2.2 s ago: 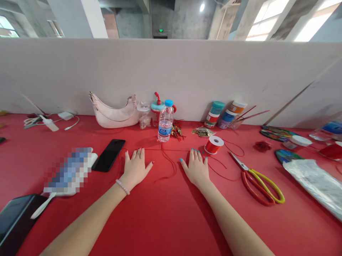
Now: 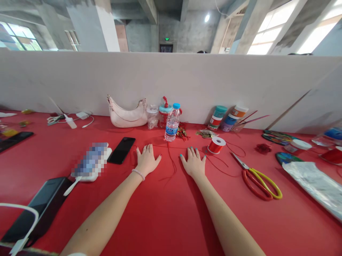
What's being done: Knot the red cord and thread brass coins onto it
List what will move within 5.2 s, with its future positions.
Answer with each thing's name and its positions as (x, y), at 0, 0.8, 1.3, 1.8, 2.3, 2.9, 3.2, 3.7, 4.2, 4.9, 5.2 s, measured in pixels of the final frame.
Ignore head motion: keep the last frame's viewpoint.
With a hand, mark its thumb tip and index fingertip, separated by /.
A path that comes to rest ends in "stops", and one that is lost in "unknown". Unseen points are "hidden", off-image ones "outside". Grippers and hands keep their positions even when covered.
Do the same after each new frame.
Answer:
left hand: (160, 155)/(152, 144) (144, 153)/(145, 153) (150, 150)/(150, 148) (153, 153)/(155, 149) (163, 155)/(168, 149) (165, 152)/(170, 150) (166, 159)/(169, 160) (159, 189)/(161, 191) (157, 211)/(172, 200) (164, 166)/(169, 155) (166, 174)/(173, 169)
right hand: (182, 154)/(188, 148) (178, 161)/(175, 152) (177, 172)/(172, 166) (175, 188)/(169, 183) (174, 188)/(169, 183) (174, 188)/(169, 183) (176, 186)/(170, 182) (175, 185)/(168, 176) (170, 193)/(164, 189) (206, 163)/(202, 162) (215, 165)/(211, 161)

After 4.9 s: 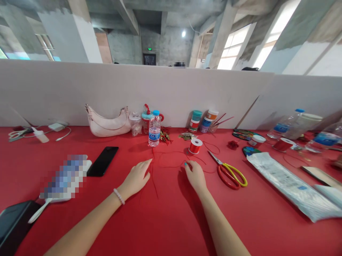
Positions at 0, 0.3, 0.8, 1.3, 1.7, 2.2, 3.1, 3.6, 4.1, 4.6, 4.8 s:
left hand: (148, 172)/(152, 160) (150, 180)/(157, 173) (148, 176)/(149, 176) (140, 180)/(139, 181) (132, 179)/(139, 178) (140, 167)/(142, 167) (141, 167)/(143, 164) (142, 168)/(144, 165) (143, 170)/(148, 169) (142, 171)/(147, 171) (143, 171)/(147, 172)
right hand: (186, 164)/(184, 163) (195, 165)/(191, 161) (205, 167)/(203, 167) (193, 160)/(192, 158) (180, 165)/(181, 166) (176, 167)/(178, 168) (166, 178)/(169, 178) (172, 172)/(172, 172) (168, 185)/(160, 187) (155, 197)/(149, 185) (153, 190)/(152, 176)

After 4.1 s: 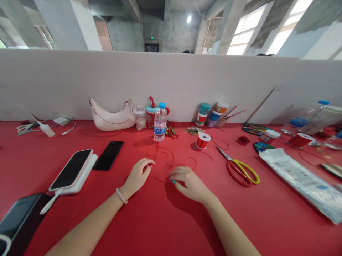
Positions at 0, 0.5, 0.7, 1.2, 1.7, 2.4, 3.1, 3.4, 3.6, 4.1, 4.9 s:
red knotted cord: (163, 156) (161, 156) (160, 155) (155, 151) (156, 151) (159, 151) (156, 152) stops
left hand: (149, 165)/(154, 164) (149, 167)/(153, 167) (149, 167)/(154, 167) (149, 168)/(153, 169) (145, 155)/(147, 153) (146, 148)/(148, 149) (118, 144)/(115, 139) (144, 155)/(141, 147) (144, 155)/(135, 145) (149, 159)/(144, 146) (149, 158)/(147, 149)
right hand: (176, 181)/(167, 183) (163, 193)/(156, 181) (160, 186)/(158, 171) (152, 169)/(156, 157) (152, 169)/(156, 157) (163, 160)/(163, 153) (174, 160)/(173, 150) (181, 159)/(176, 152) (187, 156)/(184, 149) (168, 160)/(174, 151) (168, 160)/(174, 151)

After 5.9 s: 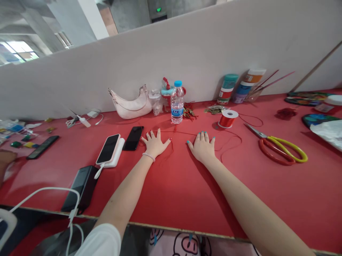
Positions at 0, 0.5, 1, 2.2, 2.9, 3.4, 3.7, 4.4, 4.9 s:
left hand: (171, 139)/(158, 128) (172, 141)/(165, 128) (172, 142)/(168, 130) unknown

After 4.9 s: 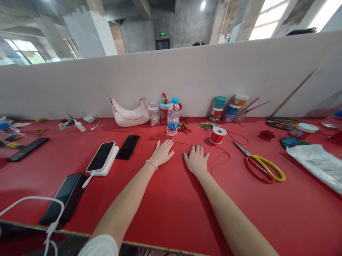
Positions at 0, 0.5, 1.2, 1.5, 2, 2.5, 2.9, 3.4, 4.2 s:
red knotted cord: (173, 142) (170, 143) (171, 144) (171, 145) (170, 147) stops
left hand: (174, 151)/(175, 142) (183, 159)/(187, 159) (188, 156)/(186, 148) (173, 143)/(176, 137) (141, 151)/(141, 153) (137, 142)/(135, 139) (138, 137)/(139, 136) (155, 138)/(155, 138) (156, 148)/(157, 148)
right hand: (186, 152)/(194, 146) (196, 151)/(198, 151) (189, 148)/(185, 144) (195, 144)/(193, 142) (194, 145)/(194, 145) (194, 149)/(191, 146) (195, 149)/(191, 146) (174, 161)/(168, 160) (177, 155)/(177, 156)

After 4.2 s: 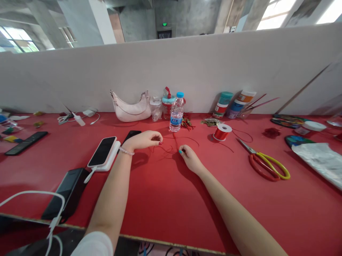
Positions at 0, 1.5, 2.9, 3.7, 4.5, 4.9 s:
left hand: (160, 144)/(161, 144) (157, 158)/(156, 159) (167, 156)/(165, 157) (150, 148)/(150, 150) (143, 144)/(140, 148) (142, 133)/(140, 129)
right hand: (181, 151)/(180, 152) (184, 147)/(184, 149) (193, 150)/(190, 150) (190, 149)/(186, 146) (213, 140)/(214, 138) (203, 142)/(210, 131)

